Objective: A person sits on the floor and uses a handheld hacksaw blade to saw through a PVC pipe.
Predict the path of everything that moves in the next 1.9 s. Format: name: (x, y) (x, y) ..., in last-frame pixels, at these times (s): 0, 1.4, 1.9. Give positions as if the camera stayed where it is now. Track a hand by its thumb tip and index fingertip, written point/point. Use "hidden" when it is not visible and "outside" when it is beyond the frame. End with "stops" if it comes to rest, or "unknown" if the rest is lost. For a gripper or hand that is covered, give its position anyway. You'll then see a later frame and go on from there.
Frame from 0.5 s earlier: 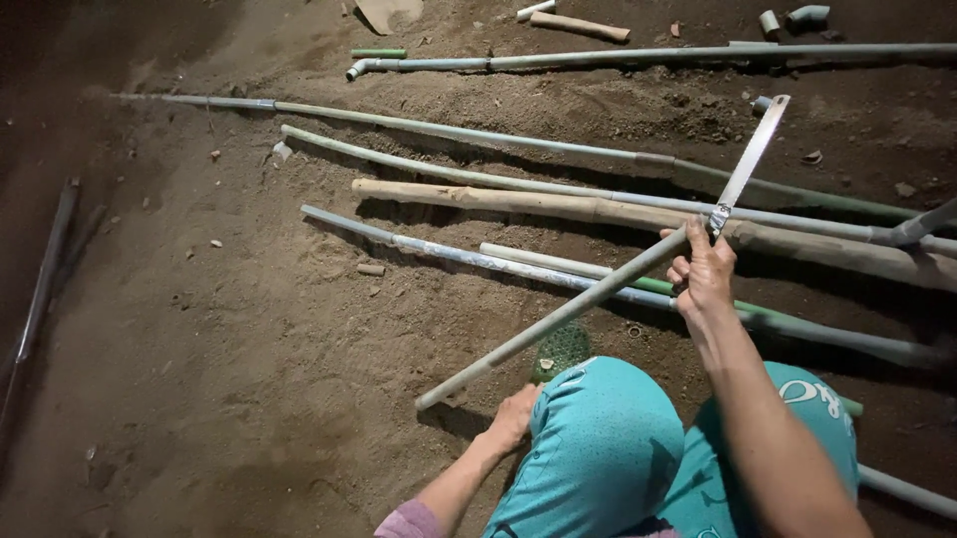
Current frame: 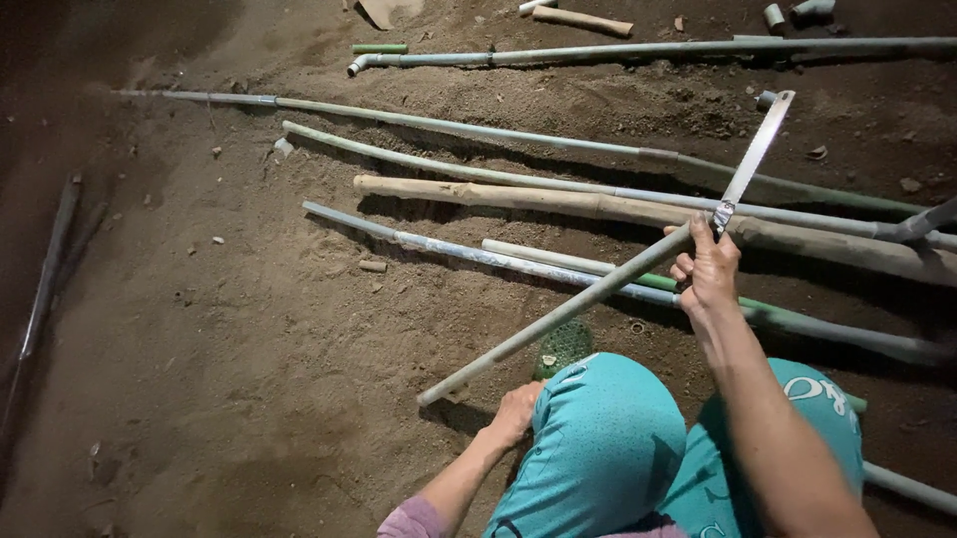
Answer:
left hand: (554, 396)/(545, 400) (551, 400)/(540, 402) (561, 344)/(554, 320)

